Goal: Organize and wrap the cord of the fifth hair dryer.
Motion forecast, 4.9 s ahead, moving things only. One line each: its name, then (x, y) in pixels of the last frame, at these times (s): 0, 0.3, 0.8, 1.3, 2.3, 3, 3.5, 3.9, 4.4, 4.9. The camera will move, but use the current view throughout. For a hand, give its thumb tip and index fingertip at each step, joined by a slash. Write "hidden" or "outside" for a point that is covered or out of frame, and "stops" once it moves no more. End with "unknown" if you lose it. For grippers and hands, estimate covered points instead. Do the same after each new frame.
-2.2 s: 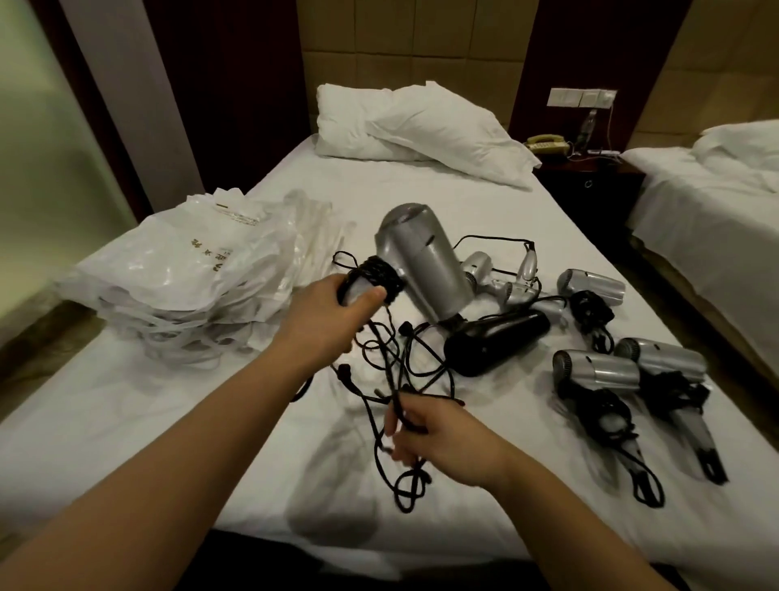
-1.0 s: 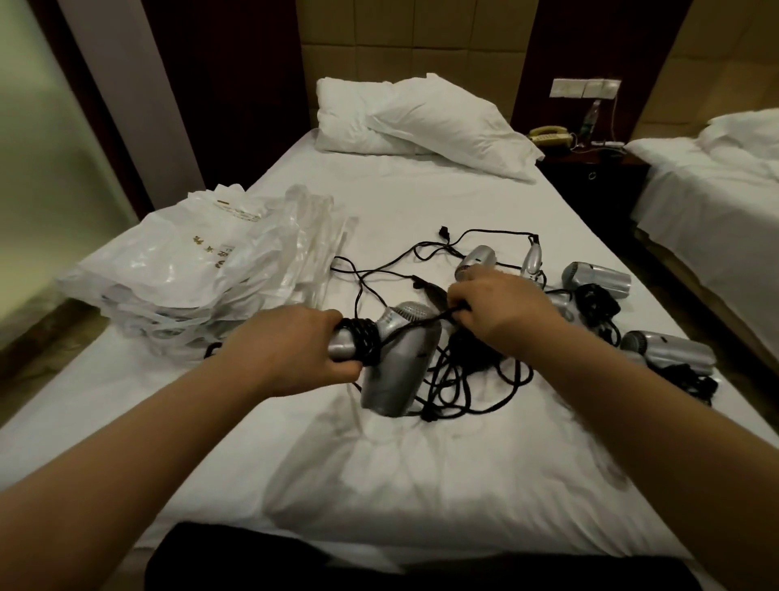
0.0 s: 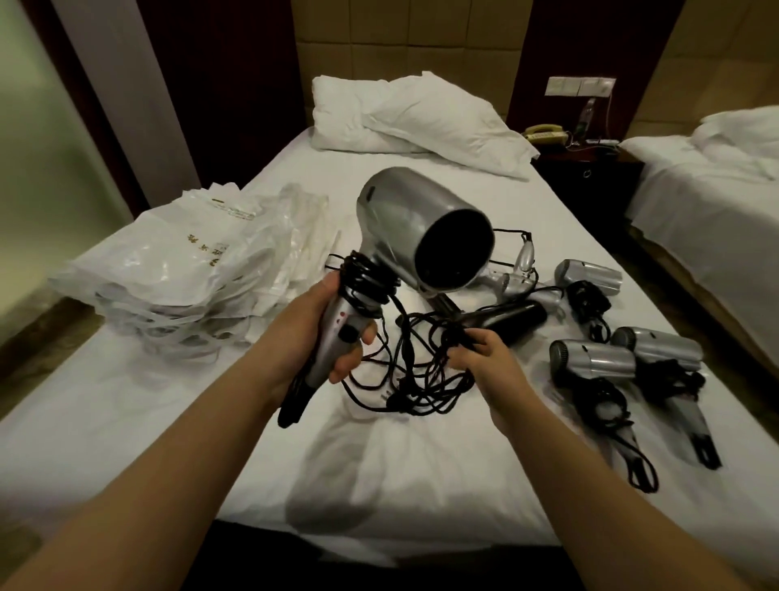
silver hair dryer with black cord: (392, 250) (377, 205) (316, 217) (334, 209) (390, 238) (360, 192) (348, 160) (321, 133) (243, 123) (343, 130)
left hand: (341, 269)/(381, 307) (326, 225)/(370, 267) (281, 241)/(326, 276) (300, 231)/(337, 265) (355, 251)/(368, 285) (318, 205)/(345, 249) (301, 173)/(341, 220) (262, 139)/(316, 196) (185, 141)/(249, 184) (291, 140)/(344, 201)
right hand: (445, 351)/(452, 334) (447, 344)/(443, 352) (474, 368)/(472, 375) (494, 374)/(494, 390) (441, 316)/(447, 330) (463, 318)/(451, 316) (404, 328)/(405, 308) (353, 261)/(357, 306) (526, 348)/(530, 353) (352, 230)/(331, 235)

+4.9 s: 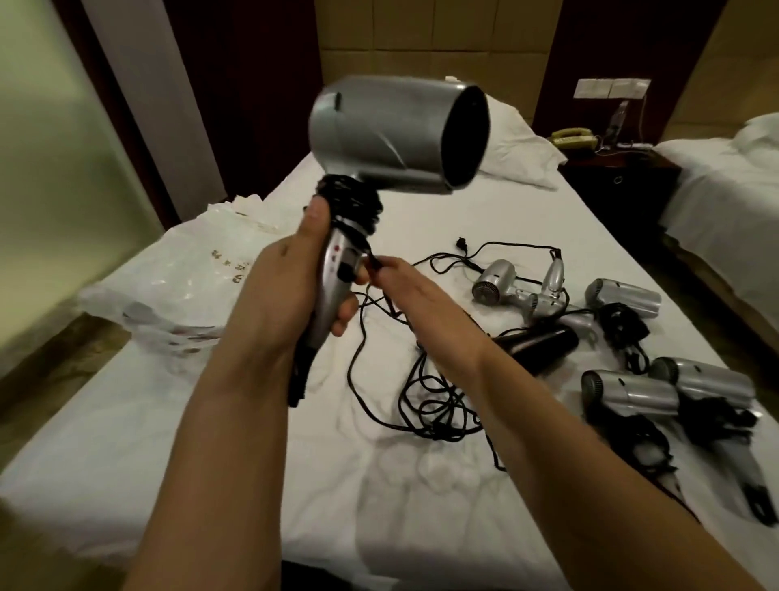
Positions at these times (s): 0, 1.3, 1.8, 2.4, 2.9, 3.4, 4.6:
silver hair dryer with black cord: (371, 171) (388, 320) (464, 393) (432, 256) (416, 212) (438, 188) (382, 145)
left hand: (317, 187)/(371, 248) (357, 320)/(368, 274) (408, 420)/(417, 365) (382, 276)/(392, 276) (358, 223)/(381, 264) (373, 186)/(399, 252) (345, 188)/(323, 123)
right hand: (378, 270)/(355, 274) (401, 304)/(398, 292) (435, 267)/(461, 267) (425, 332)/(403, 351) (459, 275)/(430, 299) (426, 307)/(407, 319) (369, 261)/(383, 289)

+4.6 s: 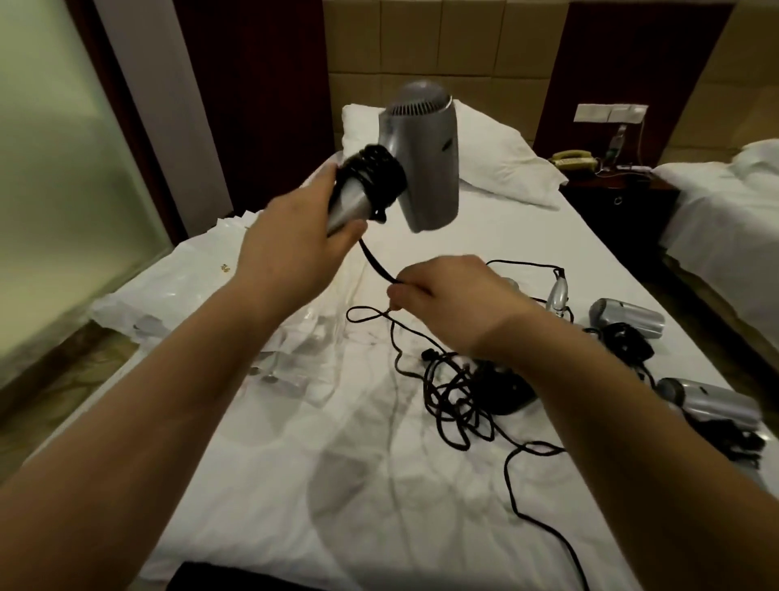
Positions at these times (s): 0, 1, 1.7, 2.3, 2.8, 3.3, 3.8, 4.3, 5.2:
silver hair dryer with black cord: (399, 171) (385, 229) (430, 402) (410, 196) (377, 92) (340, 77) (356, 114) (379, 142) (426, 281)
left hand: (363, 210)/(343, 149) (349, 259)/(335, 209) (380, 413)/(397, 305) (349, 226)/(371, 232) (329, 128)/(360, 178) (290, 97)/(314, 148) (308, 140)/(331, 184) (335, 179)/(356, 218) (382, 305)/(370, 285)
right hand: (385, 280)/(397, 308) (394, 345)/(399, 361) (394, 313)/(441, 323) (424, 309)/(406, 320) (450, 446)/(447, 436) (531, 361)/(530, 362) (476, 261)/(454, 265) (560, 403)/(542, 400) (439, 375)/(444, 390)

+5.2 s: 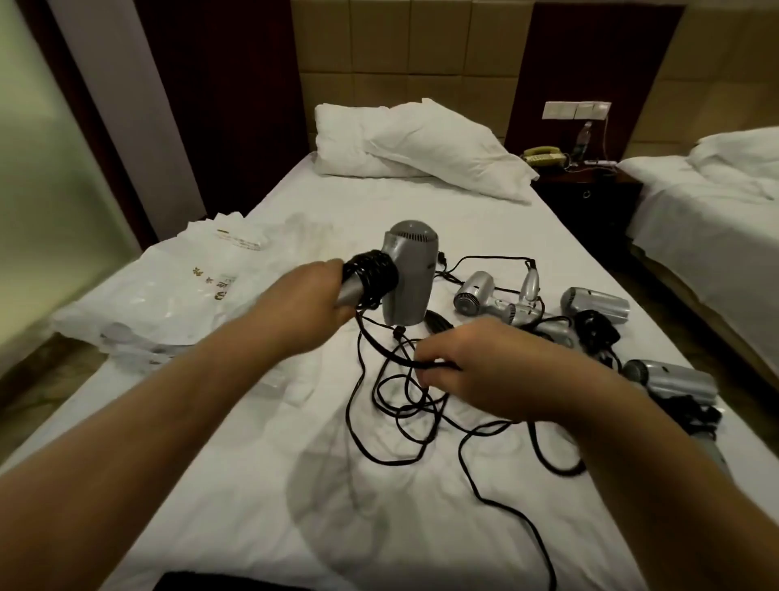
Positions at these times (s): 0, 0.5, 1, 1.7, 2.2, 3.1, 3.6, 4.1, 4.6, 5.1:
silver hair dryer with black cord: (396, 274) (455, 398) (462, 274) (407, 193) (382, 251) (470, 372) (401, 332) (441, 460) (411, 375) (388, 436)
left hand: (355, 300)/(342, 280) (397, 415)/(407, 342) (377, 316)/(390, 270) (338, 237)/(343, 254) (344, 278)/(323, 254) (385, 380)/(403, 312) (373, 357)/(358, 307) (381, 455)/(407, 404) (388, 416)/(388, 376) (379, 467)/(410, 498)
right hand: (410, 364)/(416, 378) (410, 290)/(464, 291) (409, 343)/(418, 349) (455, 376)/(443, 374) (403, 378)/(400, 398) (469, 380)/(457, 377) (402, 417)/(402, 439) (402, 377)/(427, 373) (415, 444)/(396, 431) (423, 504)/(411, 481)

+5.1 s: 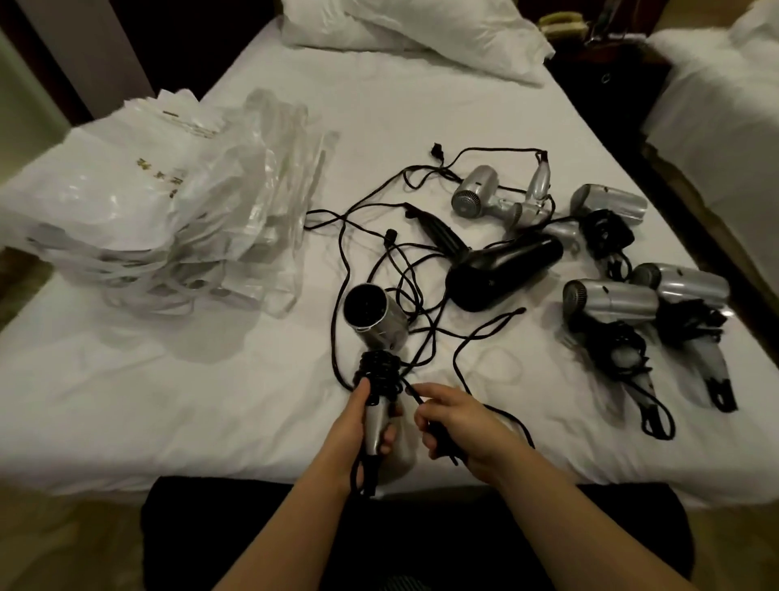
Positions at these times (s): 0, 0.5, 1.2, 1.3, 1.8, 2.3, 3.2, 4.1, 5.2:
silver hair dryer with black cord: (379, 347) (367, 354) (344, 347) (343, 346) (345, 346) (347, 353) (349, 338) stops
left hand: (370, 377)/(402, 406) (336, 379)/(339, 363) (331, 362)/(333, 346) (333, 361)/(339, 343) (352, 369)/(350, 363) (357, 362)/(340, 371) (377, 370)/(369, 359) (369, 368)/(345, 355) (354, 359)/(348, 346)
right hand: (417, 412)/(404, 390) (409, 395)/(396, 392) (381, 382)/(368, 373) (382, 380)/(368, 369) (392, 361)/(386, 367) (408, 362)/(402, 360) (368, 359)/(366, 330) (359, 358)/(360, 342) (353, 355)/(349, 328)

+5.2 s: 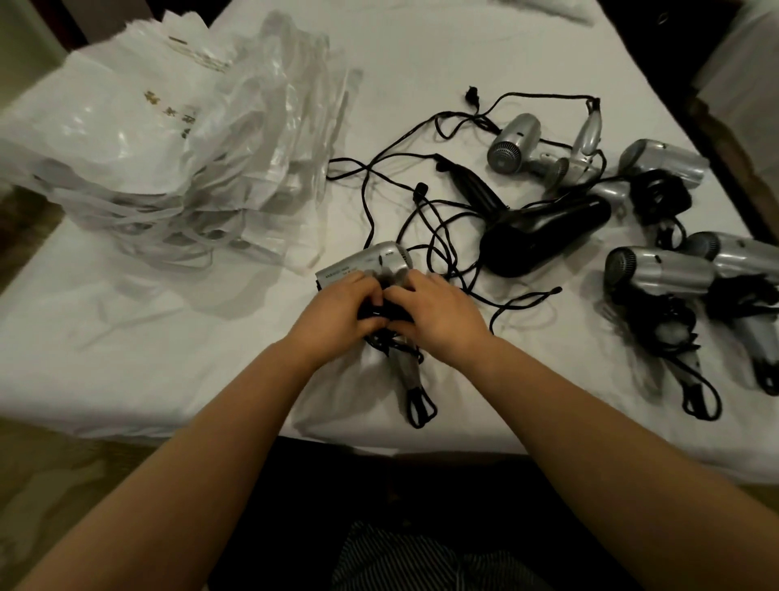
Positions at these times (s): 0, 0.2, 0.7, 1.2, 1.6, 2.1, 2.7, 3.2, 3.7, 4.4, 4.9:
silver hair dryer with black cord: (380, 292) (379, 289) (374, 289) (380, 297) (379, 289) (395, 279) (396, 237) (451, 208) (546, 209) (698, 164) (688, 159)
black hair dryer: (536, 234) (536, 234) (536, 234) (536, 234) (536, 234) (536, 234) (536, 234) (536, 234) (536, 234) (536, 234) (485, 236)
left hand: (384, 321)/(379, 307) (378, 308)/(376, 302) (398, 288)/(399, 284) (396, 280)/(380, 282) (384, 256)/(380, 253) (389, 236)/(381, 227) (334, 223)/(348, 249) (388, 239)/(394, 244) (574, 248)/(537, 247) (667, 169)/(667, 191) (580, 206)/(596, 189)
right hand: (384, 317)/(379, 288) (384, 310)/(381, 288) (389, 298)/(392, 274) (378, 330)/(406, 325) (375, 326)/(397, 323) (385, 318)/(412, 319) (398, 289)/(410, 295) (447, 273)/(459, 267) (542, 317)/(571, 274) (691, 178)/(674, 187) (673, 178)/(674, 186)

